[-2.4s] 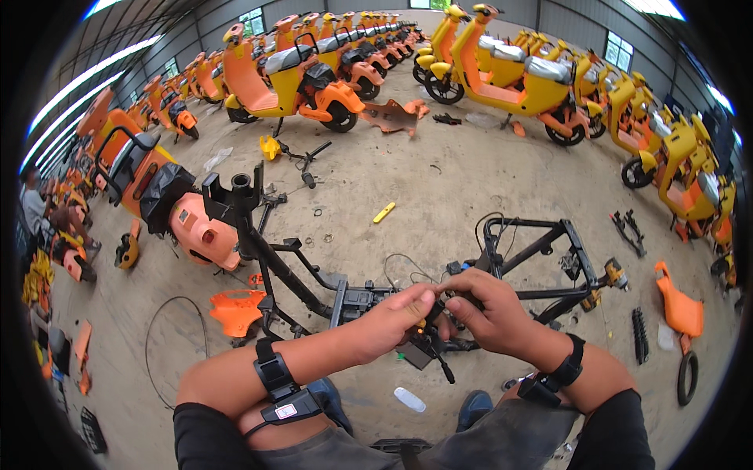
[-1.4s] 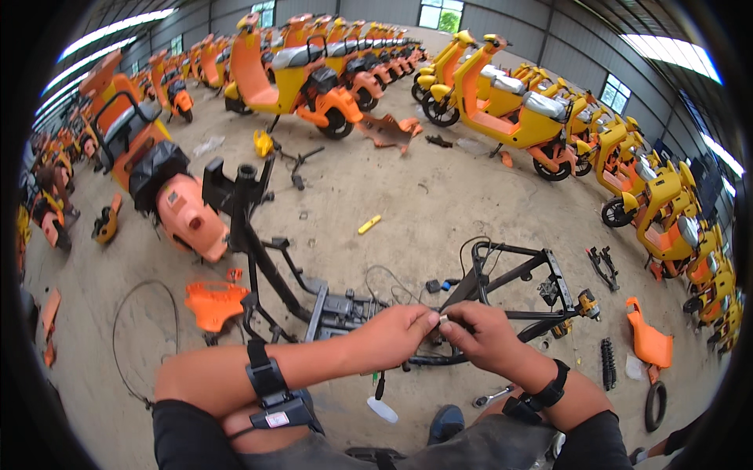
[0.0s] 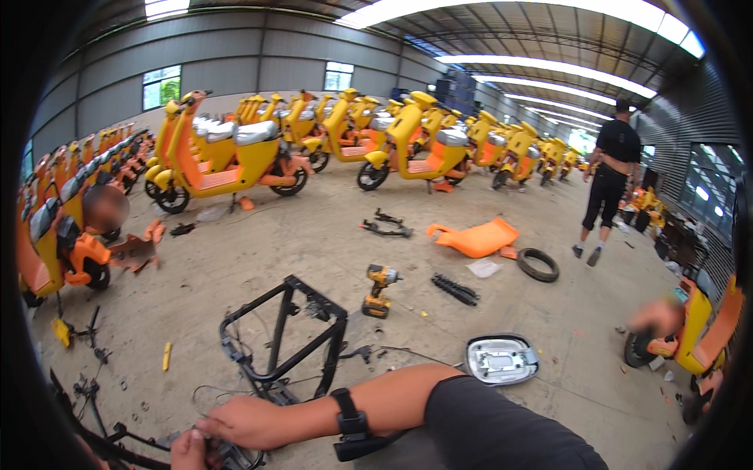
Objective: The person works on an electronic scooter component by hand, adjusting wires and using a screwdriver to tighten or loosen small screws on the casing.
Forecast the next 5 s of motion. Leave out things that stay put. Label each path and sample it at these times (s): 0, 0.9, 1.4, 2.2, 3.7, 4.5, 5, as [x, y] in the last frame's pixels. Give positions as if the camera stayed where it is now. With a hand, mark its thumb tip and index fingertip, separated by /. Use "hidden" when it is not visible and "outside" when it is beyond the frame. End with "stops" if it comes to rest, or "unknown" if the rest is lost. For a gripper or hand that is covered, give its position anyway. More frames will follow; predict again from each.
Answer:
left hand: [196, 430]/[215, 443] [195, 430]/[210, 444] [194, 431]/[208, 447] [206, 429]/[225, 444] [208, 429]/[228, 448] [207, 428]/[230, 446] [202, 428]/[222, 443]
right hand: [204, 426]/[221, 432] [212, 438]/[211, 426] [212, 437]/[210, 423] [224, 439]/[212, 426] [223, 439]/[221, 429] [228, 433]/[215, 424] [222, 440]/[215, 424]

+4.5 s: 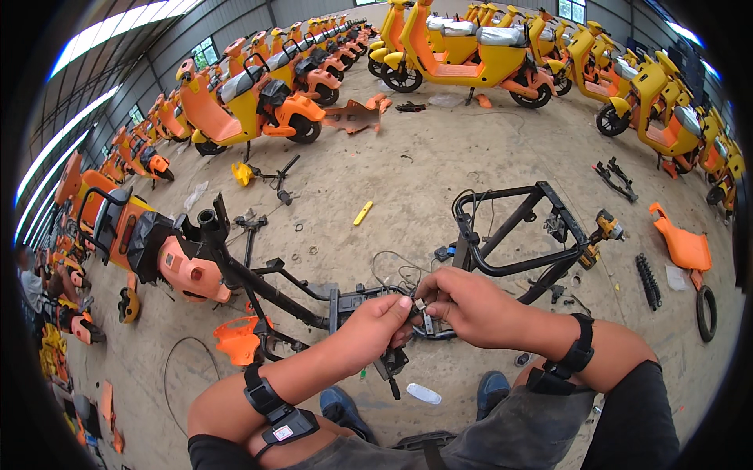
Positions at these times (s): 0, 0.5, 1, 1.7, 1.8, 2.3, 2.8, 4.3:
silver scooter controller box with wires: [392, 360] [394, 356] [409, 348] [416, 351] [413, 353] [410, 354] [404, 359] [412, 358]
left hand: [409, 297]/[419, 323] [405, 295]/[413, 318] [402, 299]/[420, 319] [389, 293]/[410, 309] [387, 290]/[407, 305] [381, 285]/[404, 295] [379, 287]/[399, 295] [402, 297]/[423, 300]
right hand: [432, 311]/[424, 296] [422, 316]/[421, 296] [423, 330]/[413, 310] [436, 304]/[423, 280] [442, 299]/[427, 271] [435, 321]/[407, 278] [431, 332]/[403, 288] [432, 323]/[414, 283]

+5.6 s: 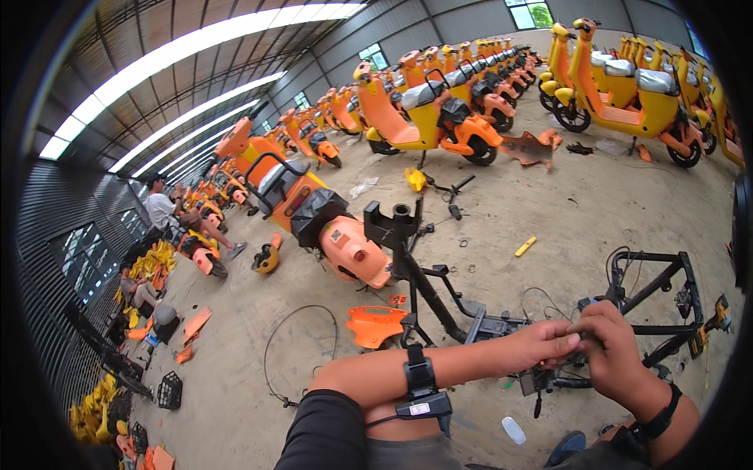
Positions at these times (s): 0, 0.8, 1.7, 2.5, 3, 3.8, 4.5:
silver scooter controller box with wires: [535, 377] [517, 373] [566, 326] [523, 299] [536, 297] [555, 325] [551, 321]
left hand: [577, 336]/[579, 351] [549, 280]/[550, 305] [549, 285]/[572, 305] [518, 283]/[535, 292] [532, 285]/[550, 290] [565, 324]/[564, 303] [565, 336]/[558, 290]
right hand: [586, 347]/[578, 332] [569, 353]/[568, 320] [581, 292]/[560, 305] [578, 306]/[573, 280] [582, 294]/[581, 280] [585, 304]/[575, 286] [587, 310]/[589, 297]

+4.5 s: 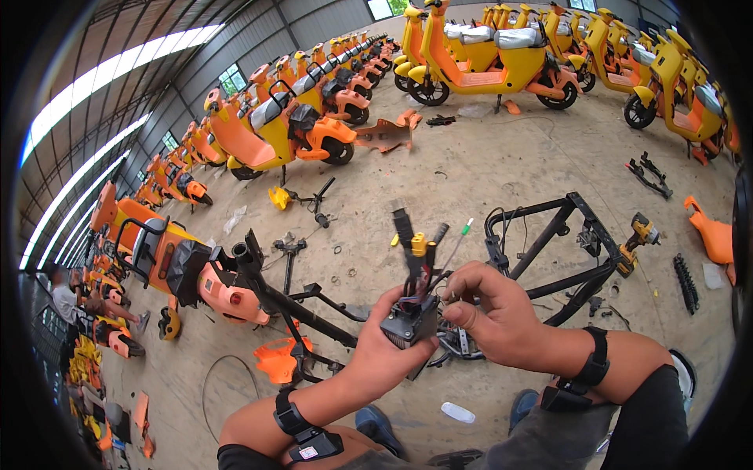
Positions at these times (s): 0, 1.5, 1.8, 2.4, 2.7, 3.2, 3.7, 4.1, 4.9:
silver scooter controller box with wires: [411, 330] [416, 335] [406, 340] [353, 330] [373, 340] [369, 357] stops
left hand: [438, 338]/[416, 289] [436, 350]/[421, 305] [420, 338]/[399, 299] [356, 314]/[353, 297] [374, 326]/[371, 299] [374, 341]/[375, 325] [373, 343]/[371, 334] [377, 347]/[375, 340] [375, 347]/[372, 340]
right hand: [447, 312]/[447, 294] [442, 320]/[429, 299] [445, 302]/[428, 278] [521, 269]/[512, 258] [641, 342]/[630, 350] outside [579, 468]/[578, 465] stops

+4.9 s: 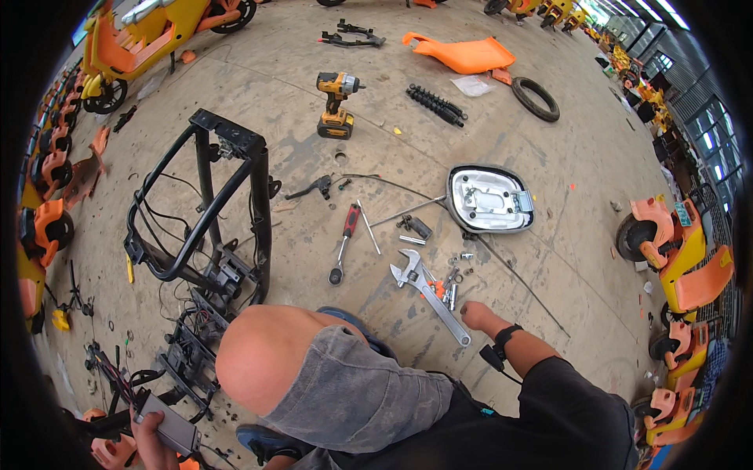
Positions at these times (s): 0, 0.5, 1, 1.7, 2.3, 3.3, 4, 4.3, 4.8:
silver scooter controller box with wires: [166, 424] [158, 419] hidden hidden outside [157, 466] [160, 467] [164, 466] [161, 460]
left hand: [155, 410]/[153, 403] [154, 413]/[134, 384] unknown
right hand: [464, 316]/[462, 314] [477, 304]/[478, 300] [118, 454]/[57, 348] unknown

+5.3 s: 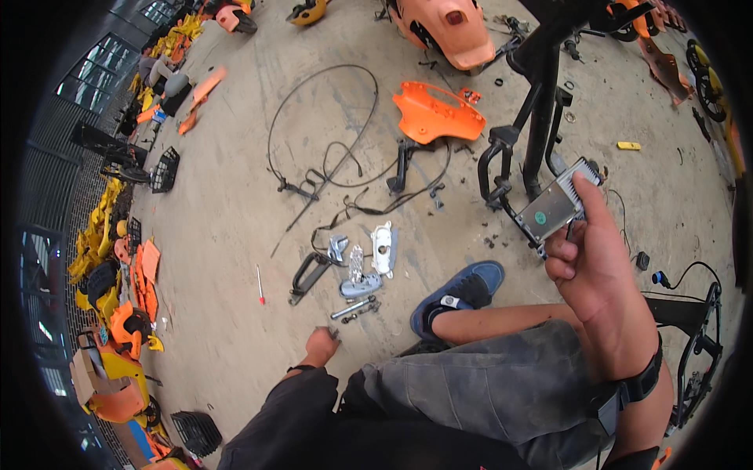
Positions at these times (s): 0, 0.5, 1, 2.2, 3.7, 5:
silver scooter controller box with wires: [558, 204] [563, 194] [559, 186] hidden [647, 314] [656, 336]
small metal screwdriver bit: [568, 230] hidden hidden hidden [699, 323] [698, 349]
left hand: [338, 341]/[329, 337] [325, 333]/[318, 330] [387, 233]/[396, 218] unknown
right hand: [580, 173]/[567, 209] [562, 179]/[556, 214] [552, 203]/[539, 203] unknown

